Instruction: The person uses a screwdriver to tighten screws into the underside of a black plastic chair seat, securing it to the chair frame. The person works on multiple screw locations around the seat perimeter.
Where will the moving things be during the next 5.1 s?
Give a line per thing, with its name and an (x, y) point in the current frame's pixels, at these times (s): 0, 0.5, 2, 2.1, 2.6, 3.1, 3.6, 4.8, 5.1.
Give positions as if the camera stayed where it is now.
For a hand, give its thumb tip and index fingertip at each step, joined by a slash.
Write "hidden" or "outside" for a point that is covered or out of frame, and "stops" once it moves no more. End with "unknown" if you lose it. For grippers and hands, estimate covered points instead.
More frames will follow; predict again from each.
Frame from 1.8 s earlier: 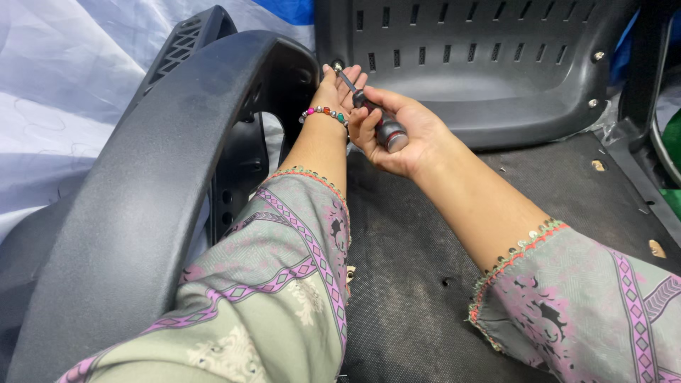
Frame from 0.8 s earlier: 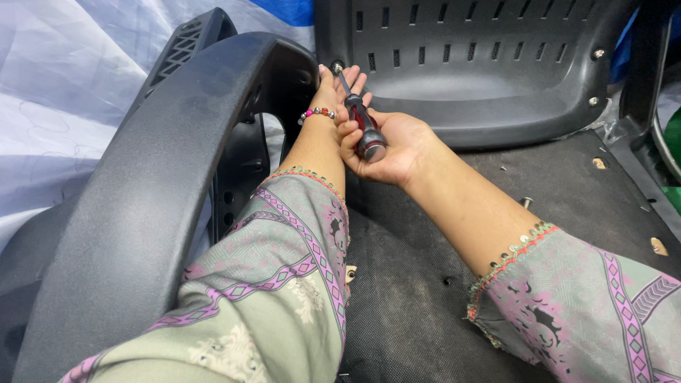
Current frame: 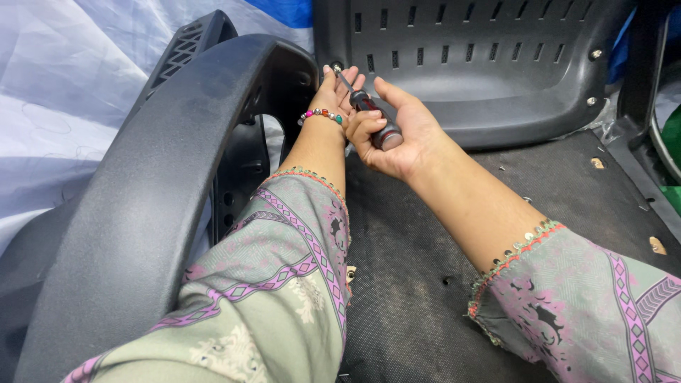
black and red screwdriver: (372, 116) (364, 119) (363, 120) (362, 121) (365, 123) (368, 124) (367, 119) (367, 121) (360, 127)
right hand: (376, 79)/(360, 104) (359, 102)/(344, 106) (368, 96)/(354, 109) (361, 103)/(350, 109) (374, 108)/(359, 116) (365, 98)/(358, 112) (359, 84)/(352, 108) (367, 93)/(355, 115) (365, 109)/(346, 117)

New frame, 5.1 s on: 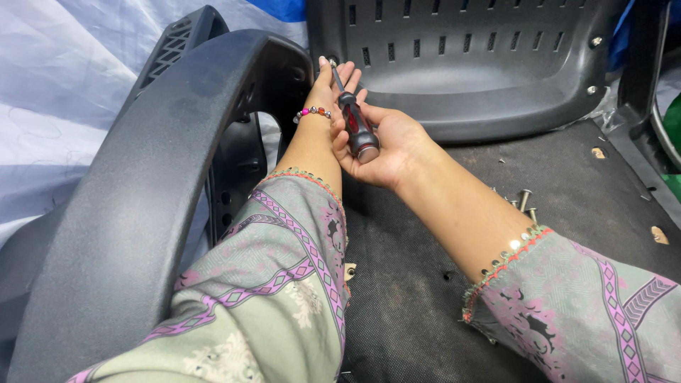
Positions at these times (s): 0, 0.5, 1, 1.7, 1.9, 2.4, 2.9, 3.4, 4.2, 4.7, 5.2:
black and red screwdriver: (355, 120) (363, 118) (361, 118) (359, 115) (365, 109) (358, 116) (354, 122) (360, 114) stops
right hand: (360, 102)/(340, 111) (370, 96)/(357, 109) (363, 97)/(351, 109) (361, 96)/(345, 106) (366, 85)/(349, 108) (357, 103)/(339, 107) (359, 103)/(341, 109) (363, 92)/(349, 103) (357, 96)/(348, 103) (359, 98)/(341, 105) (361, 101)/(342, 107)

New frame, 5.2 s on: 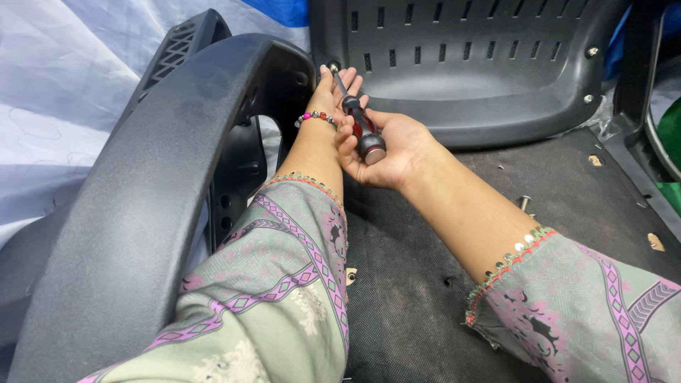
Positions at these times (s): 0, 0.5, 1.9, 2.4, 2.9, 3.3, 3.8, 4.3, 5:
black and red screwdriver: (362, 122) (360, 121) (371, 106) (364, 112) (367, 114) stops
right hand: (363, 109)/(345, 115) (363, 98)/(340, 113) (364, 76)/(356, 94) (359, 82)/(349, 100) (360, 83)/(352, 103) (362, 101)/(347, 110) (361, 99)/(343, 108) (367, 98)/(350, 111) (364, 91)/(351, 111)

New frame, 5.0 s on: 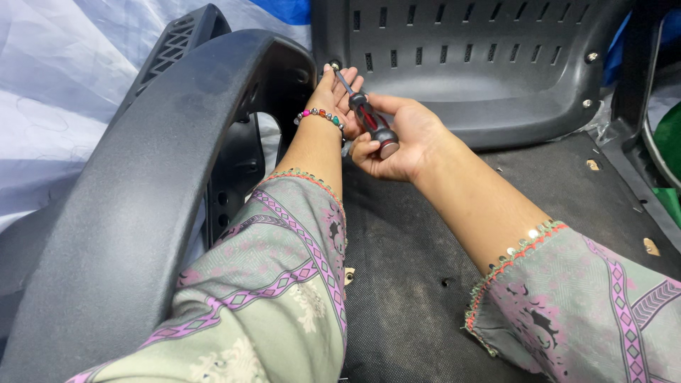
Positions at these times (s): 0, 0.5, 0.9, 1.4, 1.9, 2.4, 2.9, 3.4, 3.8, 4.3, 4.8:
right hand: (368, 93)/(355, 113) (368, 82)/(344, 112) (365, 97)/(347, 112) (366, 102)/(353, 116) (366, 106)/(349, 114) (366, 103)/(352, 113) (372, 106)/(357, 118) (367, 102)/(352, 109) (370, 93)/(356, 107) (369, 88)/(355, 105) (361, 84)/(353, 98)

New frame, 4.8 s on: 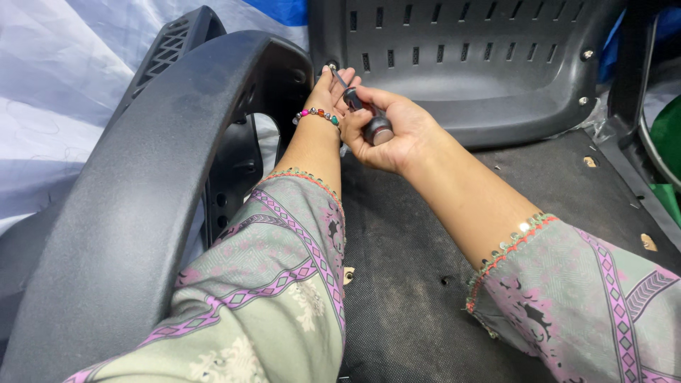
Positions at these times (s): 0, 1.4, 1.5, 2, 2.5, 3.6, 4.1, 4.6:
right hand: (361, 85)/(353, 99) (361, 85)/(352, 112) (355, 87)/(350, 101) (366, 101)/(340, 112) (367, 96)/(354, 106) (367, 93)/(354, 111) (368, 89)/(357, 105) (365, 83)/(360, 98)

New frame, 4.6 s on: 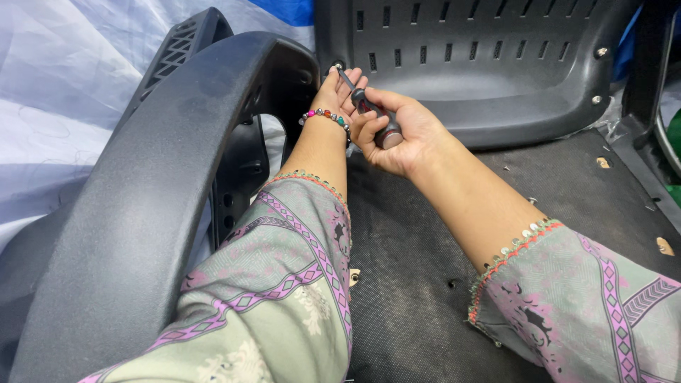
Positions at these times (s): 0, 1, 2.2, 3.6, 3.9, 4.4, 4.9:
left hand: (331, 69)/(349, 70) (333, 70)/(349, 70) (329, 71)/(347, 71) (334, 68)/(351, 68) (331, 70)/(349, 71) (333, 71)/(350, 72) (337, 76)/(366, 71)
right hand: (369, 83)/(363, 98) (379, 86)/(363, 112) (371, 84)/(365, 103) (370, 91)/(357, 84) (371, 78)/(361, 106) (369, 83)/(351, 105) (377, 86)/(358, 95)

